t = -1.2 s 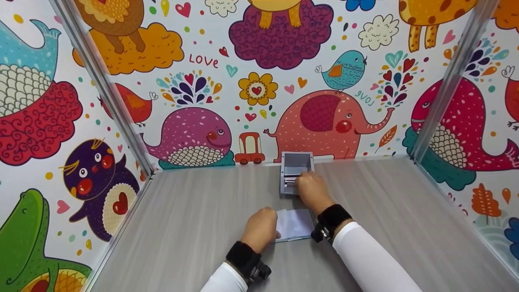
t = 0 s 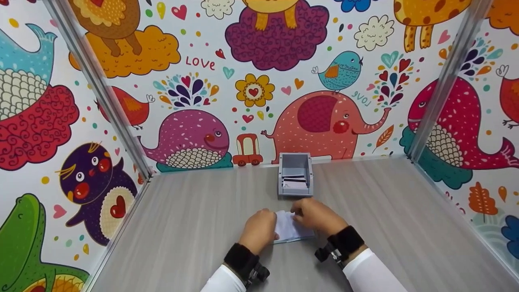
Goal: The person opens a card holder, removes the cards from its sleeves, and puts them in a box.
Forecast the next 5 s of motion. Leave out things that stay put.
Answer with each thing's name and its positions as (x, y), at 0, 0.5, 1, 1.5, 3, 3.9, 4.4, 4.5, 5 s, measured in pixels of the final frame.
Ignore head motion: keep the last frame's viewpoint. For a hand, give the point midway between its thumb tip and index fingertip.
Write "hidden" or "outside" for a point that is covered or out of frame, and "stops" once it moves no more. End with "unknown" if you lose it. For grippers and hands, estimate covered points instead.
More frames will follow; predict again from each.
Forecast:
right hand: (292, 220) (296, 221) (295, 219) (290, 235) (300, 216) (288, 225) stops

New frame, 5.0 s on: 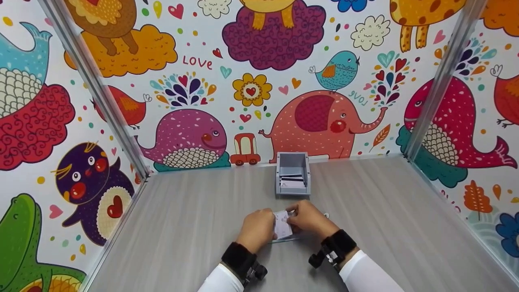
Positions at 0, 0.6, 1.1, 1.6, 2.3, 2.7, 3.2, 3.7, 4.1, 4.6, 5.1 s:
white card with pink print: (282, 224) (283, 222) (283, 222) (285, 220) (294, 201) (297, 184) (288, 182) (285, 185) (284, 187) (290, 188) (290, 188)
right hand: (287, 221) (287, 218) (284, 224) (292, 220) (299, 202) (298, 186) (295, 187) (291, 191) (288, 194) (289, 201) (293, 213)

